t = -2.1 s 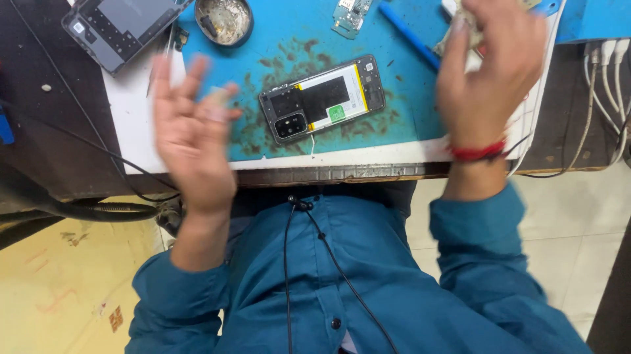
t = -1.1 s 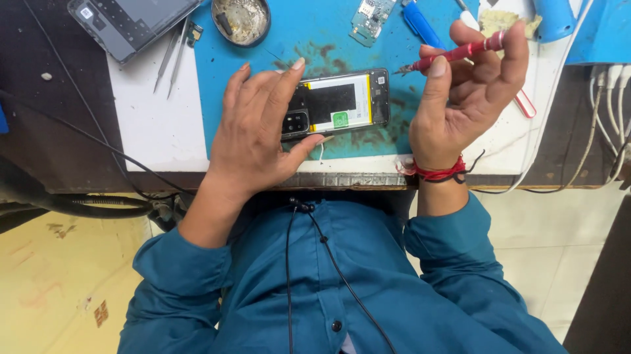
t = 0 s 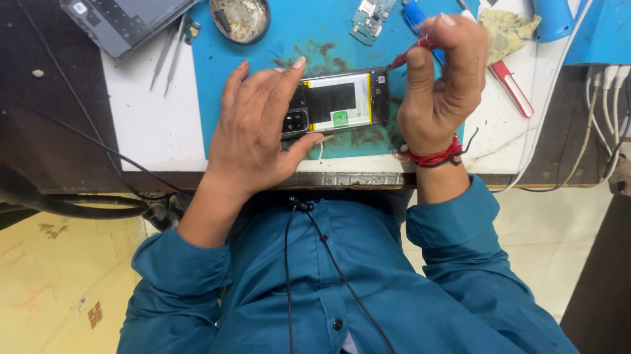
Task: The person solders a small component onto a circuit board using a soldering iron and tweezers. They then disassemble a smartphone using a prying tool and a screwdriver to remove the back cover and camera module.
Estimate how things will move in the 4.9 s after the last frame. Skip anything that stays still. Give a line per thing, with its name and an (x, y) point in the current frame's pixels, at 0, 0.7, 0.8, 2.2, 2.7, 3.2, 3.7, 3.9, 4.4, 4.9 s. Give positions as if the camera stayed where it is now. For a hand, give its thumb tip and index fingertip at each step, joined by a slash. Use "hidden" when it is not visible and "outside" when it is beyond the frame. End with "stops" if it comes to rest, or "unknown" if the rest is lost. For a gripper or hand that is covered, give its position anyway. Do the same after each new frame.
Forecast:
red precision screwdriver: (414, 51) (415, 52) (415, 43) (415, 57) (417, 49) (398, 67) (403, 49) stops
left hand: (323, 140)/(298, 63) (330, 137)/(317, 76) (353, 139)/(349, 98) (354, 114)/(346, 102) (359, 121)/(346, 118) (360, 119)/(346, 117) (356, 106)/(345, 101) (326, 54)/(327, 40) (365, 122)/(361, 98) (364, 124)/(359, 102)
right hand: (422, 54)/(436, 21) (426, 51)/(440, 18) (424, 49)/(438, 19) (434, 57)/(466, 19) (427, 53)/(461, 21) (392, 60)/(408, 46) (401, 54)/(415, 26) (409, 53)/(414, 29) (407, 54)/(413, 30) (405, 51)/(414, 24)

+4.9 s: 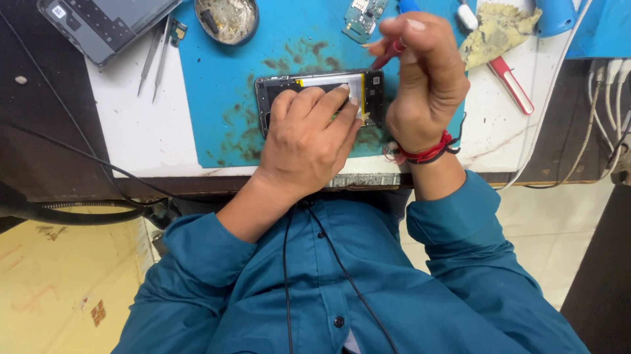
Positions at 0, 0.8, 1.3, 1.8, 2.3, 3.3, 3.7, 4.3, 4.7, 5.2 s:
red precision screwdriver: (392, 50) (430, 60) (393, 66) (404, 54) (397, 54) (437, 70) (403, 87) (404, 69) stops
left hand: (358, 123)/(353, 101) (356, 119)/(353, 109) (357, 119)/(353, 108) (354, 121)/(352, 108) (354, 121)/(351, 108) (354, 120)/(352, 110) (354, 121)/(350, 114) (354, 122)/(349, 114) (357, 125)/(351, 116) (363, 136)/(356, 123)
right hand: (398, 49)/(407, 21) (448, 63)/(483, 35) (398, 67)/(405, 49) (409, 60)/(419, 34) (404, 61)/(410, 35) (448, 72)/(493, 46) (399, 84)/(416, 71) (406, 71)/(417, 44) (416, 66)/(425, 38) (410, 73)/(421, 43)

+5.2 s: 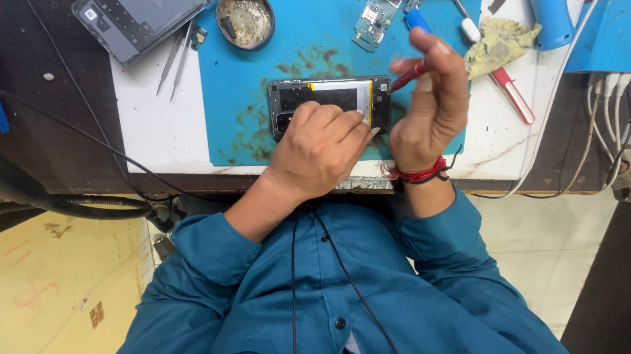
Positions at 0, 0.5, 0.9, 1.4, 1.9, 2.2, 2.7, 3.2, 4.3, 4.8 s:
red precision screwdriver: (414, 73) (414, 70) (429, 65) (449, 82) (410, 84) (423, 78) (424, 74) (433, 76) (445, 95) (431, 92)
left hand: (371, 136)/(365, 123) (372, 136)/(365, 123) (372, 136)/(367, 123) (369, 131)/(362, 123) (373, 141)/(365, 129) (351, 159)/(348, 144) (311, 143)/(256, 57) (318, 143)/(269, 63) stops
right hand: (418, 75)/(430, 46) (421, 78)/(430, 53) (443, 75)/(474, 47) (464, 85)/(502, 61) (415, 86)/(428, 65) (427, 81)/(444, 57) (438, 79)/(450, 53) (446, 78)/(468, 48) (459, 100)/(499, 76) (438, 97)/(459, 74)

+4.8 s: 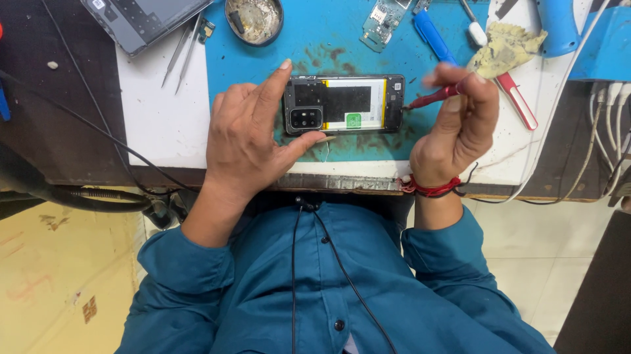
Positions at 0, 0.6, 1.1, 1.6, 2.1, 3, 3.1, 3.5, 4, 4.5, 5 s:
red precision screwdriver: (438, 95) (433, 99) (433, 103) (440, 94) (457, 118) (422, 130) (427, 126) (426, 124) (427, 121) (430, 126) (437, 117)
left hand: (326, 141)/(284, 63) (325, 143)/(284, 65) (325, 144)/(284, 67) (328, 144)/(288, 70) (364, 149)/(360, 139) (368, 151)/(360, 146) (362, 138)/(355, 136) (327, 64)/(322, 19) (320, 139)/(291, 64) (320, 139)/(292, 65) (328, 140)/(300, 76)
right hand: (444, 101)/(466, 78) (451, 102)/(464, 77) (445, 104)/(463, 80) (452, 100)/(489, 73) (467, 123)/(515, 103) (417, 130)/(441, 127) (424, 130)/(443, 123) (430, 127)/(443, 119) (438, 130)/(454, 115) (440, 128)/(460, 110) (448, 127)/(490, 107)

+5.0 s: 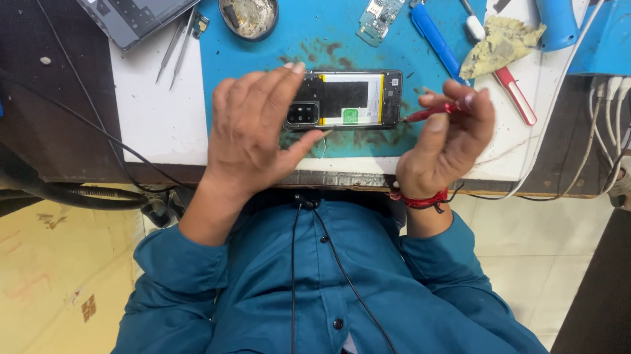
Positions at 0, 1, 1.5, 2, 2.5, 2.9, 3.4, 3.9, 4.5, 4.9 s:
red precision screwdriver: (436, 110) (406, 131) (411, 122) (414, 119) (417, 117) (435, 119) (466, 109) (417, 100) (368, 85) (345, 93)
left hand: (325, 135)/(297, 68) (363, 149)/(359, 139) (364, 151)/(359, 139) (365, 150)/(360, 139) (366, 151)/(361, 139) (372, 145)/(368, 121) (347, 75)/(343, 21) (317, 141)/(289, 62) (326, 141)/(299, 58) (324, 140)/(298, 58)
right hand: (447, 120)/(490, 100) (405, 139)/(422, 135) (420, 129)/(428, 116) (421, 126)/(433, 110) (423, 126)/(437, 112) (447, 122)/(490, 102) (490, 118)/(550, 103) (430, 101)/(471, 79) (377, 91)/(406, 69) (346, 99)/(355, 87)

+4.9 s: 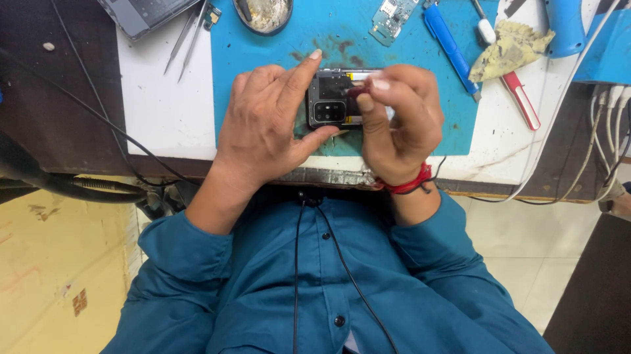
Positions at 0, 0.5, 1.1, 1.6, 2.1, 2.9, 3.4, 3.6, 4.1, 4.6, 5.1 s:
red precision screwdriver: (363, 90) (318, 111) (296, 141) (335, 131) (385, 69) (360, 61) (349, 51) (354, 55) (354, 54) (355, 52) (370, 49)
left hand: (335, 138)/(315, 54) (334, 137)/(315, 53) (308, 107)/(316, 60) (329, 129)/(318, 68) (339, 139)/(311, 51) (338, 137)/(312, 48) (339, 137)/(312, 50) (337, 134)/(311, 49) (338, 135)/(310, 49) (338, 134)/(309, 48) (339, 122)/(313, 56)
right hand: (363, 97)/(374, 85) (345, 92)/(334, 83) (306, 148)/(290, 134) (332, 136)/(338, 135) (386, 74)/(426, 49) (350, 69)/(363, 49) (347, 55)/(343, 29) (352, 58)/(350, 30) (360, 53)/(353, 29) (357, 53)/(353, 24) (379, 47)/(407, 0)

